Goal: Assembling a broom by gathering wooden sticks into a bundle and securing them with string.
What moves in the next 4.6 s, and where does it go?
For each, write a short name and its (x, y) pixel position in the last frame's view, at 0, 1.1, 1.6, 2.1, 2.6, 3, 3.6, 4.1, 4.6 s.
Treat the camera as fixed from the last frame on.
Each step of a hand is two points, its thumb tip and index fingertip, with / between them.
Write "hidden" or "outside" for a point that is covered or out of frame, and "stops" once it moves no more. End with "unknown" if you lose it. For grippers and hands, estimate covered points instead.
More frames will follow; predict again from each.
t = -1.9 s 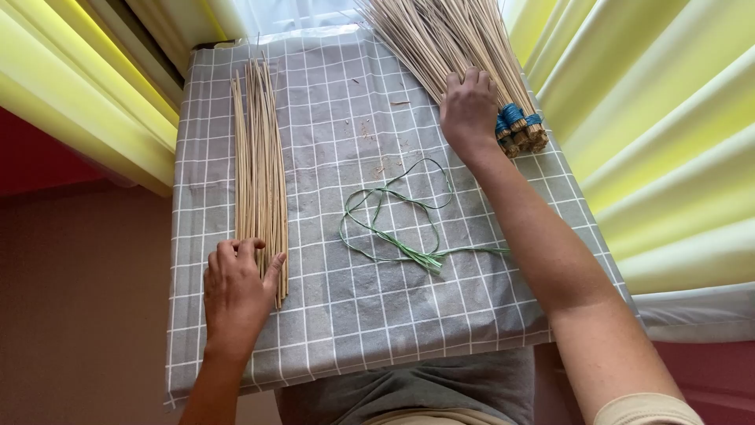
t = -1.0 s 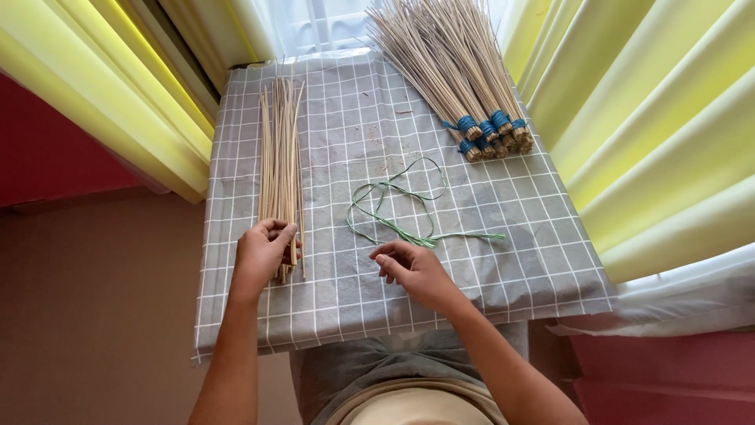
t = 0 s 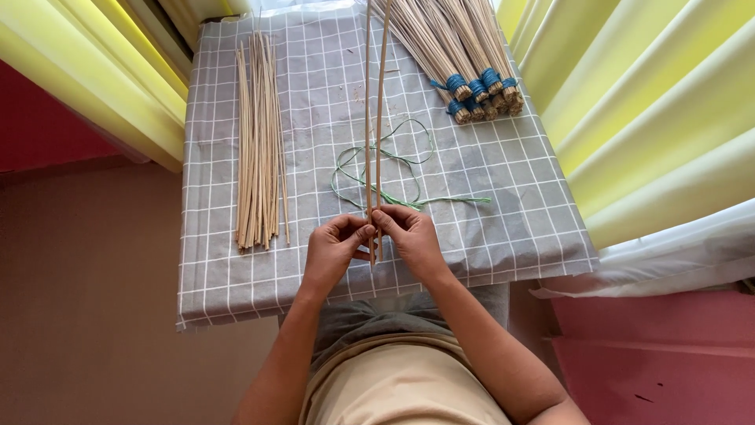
untied bunch of thin wooden sticks: (374, 136) (376, 127) (400, 135) (404, 152) (397, 149) (396, 146) (392, 152) (402, 153) (404, 157)
left hand: (375, 225)/(374, 225) (304, 202)/(302, 206) (378, 220)/(378, 219) (355, 217)/(356, 223) (279, 201)/(266, 205) (288, 194)/(286, 197) (379, 224)/(378, 220) stops
right hand: (373, 210)/(371, 207) (397, 205)/(386, 208) (386, 211)/(374, 207) (394, 206)/(391, 221) (396, 207)/(389, 219) (396, 207)/(388, 219) (383, 212)/(372, 205) (380, 207)/(371, 206) (385, 209)/(378, 213)

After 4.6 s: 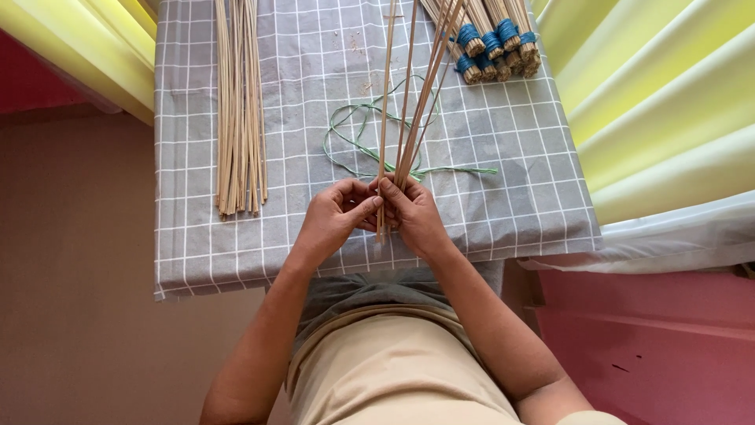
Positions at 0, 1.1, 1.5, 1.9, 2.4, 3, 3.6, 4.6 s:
untied bunch of thin wooden sticks: (407, 120) (413, 130) (414, 129) (414, 131) (415, 129) (382, 128) stops
left hand: (381, 198)/(380, 194) (343, 183)/(352, 192) (343, 183)/(352, 193) (342, 184)/(351, 193) (340, 183)/(349, 194) (373, 164)/(373, 162) (360, 156)/(368, 153) (363, 159)/(371, 155)
right hand: (383, 179)/(375, 182) (394, 175)/(387, 183) (394, 175)/(386, 185) (395, 175)/(388, 184) (396, 175)/(388, 184) (375, 190)/(369, 198) (381, 187)/(365, 187) (384, 185)/(368, 188)

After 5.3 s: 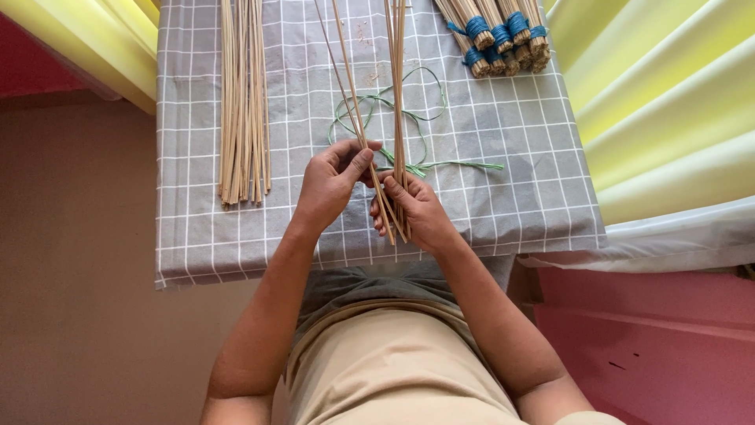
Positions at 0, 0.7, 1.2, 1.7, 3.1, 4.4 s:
untied bunch of thin wooden sticks: (389, 122) (384, 120) (387, 128) (386, 129) (390, 126) (377, 130)
left hand: (367, 150)/(378, 144) (380, 149)/(386, 139) (380, 150)/(386, 139) (379, 151)/(385, 142) (402, 145)/(406, 137) (386, 130)/(388, 124)

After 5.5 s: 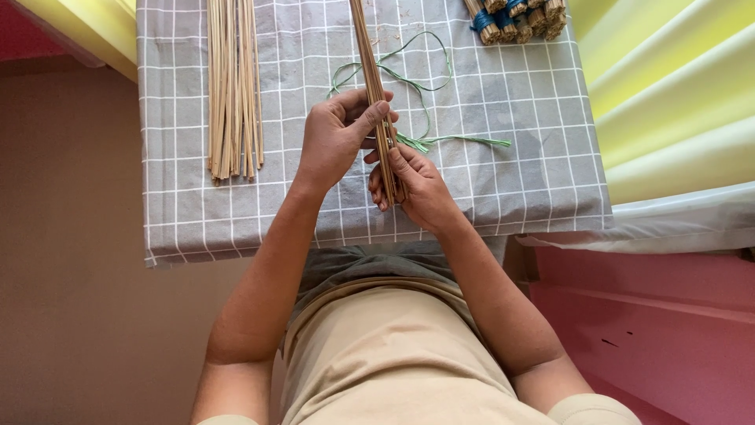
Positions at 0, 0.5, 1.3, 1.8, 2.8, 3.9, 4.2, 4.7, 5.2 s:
untied bunch of thin wooden sticks: (376, 100) (376, 100) (376, 101) (377, 101) (377, 103) (374, 94) (375, 90) (379, 84) (376, 74)

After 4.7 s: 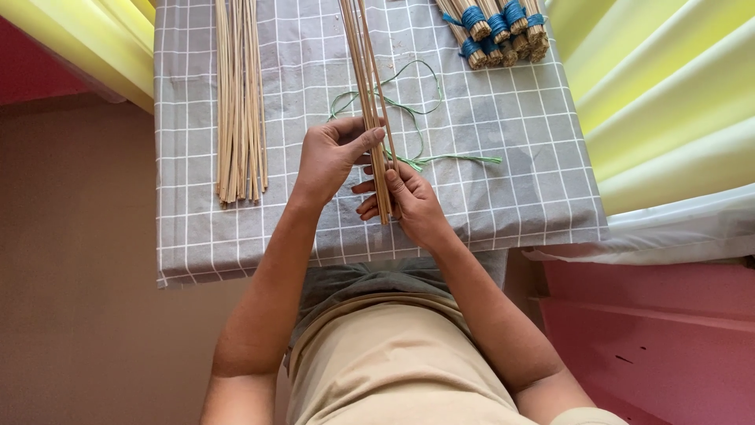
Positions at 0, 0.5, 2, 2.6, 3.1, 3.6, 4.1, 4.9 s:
untied bunch of thin wooden sticks: (370, 111) (367, 102) (383, 94) (384, 90) (386, 71) (401, 66) (401, 62) (418, 61)
left hand: (388, 128)/(382, 119) (384, 132)/(379, 122) (379, 135)/(376, 121) (383, 139)/(378, 122) (296, 113)/(289, 122) (270, 129)/(258, 132) (356, 132)/(359, 129) (277, 132)/(260, 135)
right hand: (389, 168)/(369, 168) (389, 171)/(370, 168) (390, 169)/(378, 164) (388, 172)/(380, 166) (403, 162)/(376, 166) (399, 165)/(386, 172) (403, 159)/(383, 165) (394, 170)/(382, 169)

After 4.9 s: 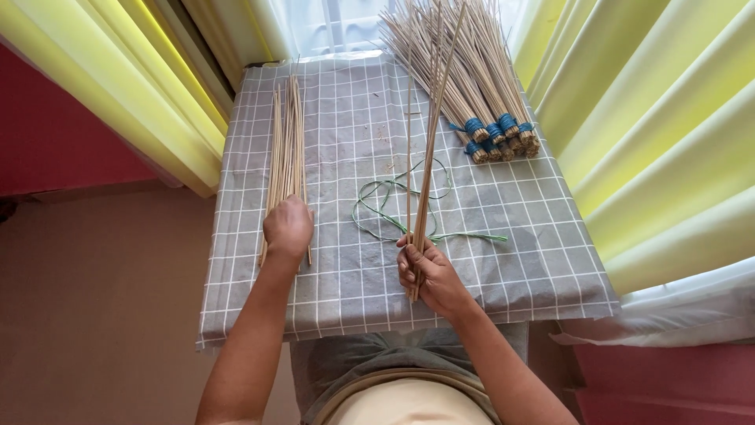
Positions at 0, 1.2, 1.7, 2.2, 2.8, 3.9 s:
untied bunch of thin wooden sticks: (428, 159) (431, 163) (424, 164) (409, 164) (421, 168) (427, 169)
left hand: (311, 212)/(297, 214) (305, 207)/(289, 210) (332, 203)/(330, 207) (400, 222)/(400, 221) (306, 209)/(295, 212) (325, 198)/(320, 202)

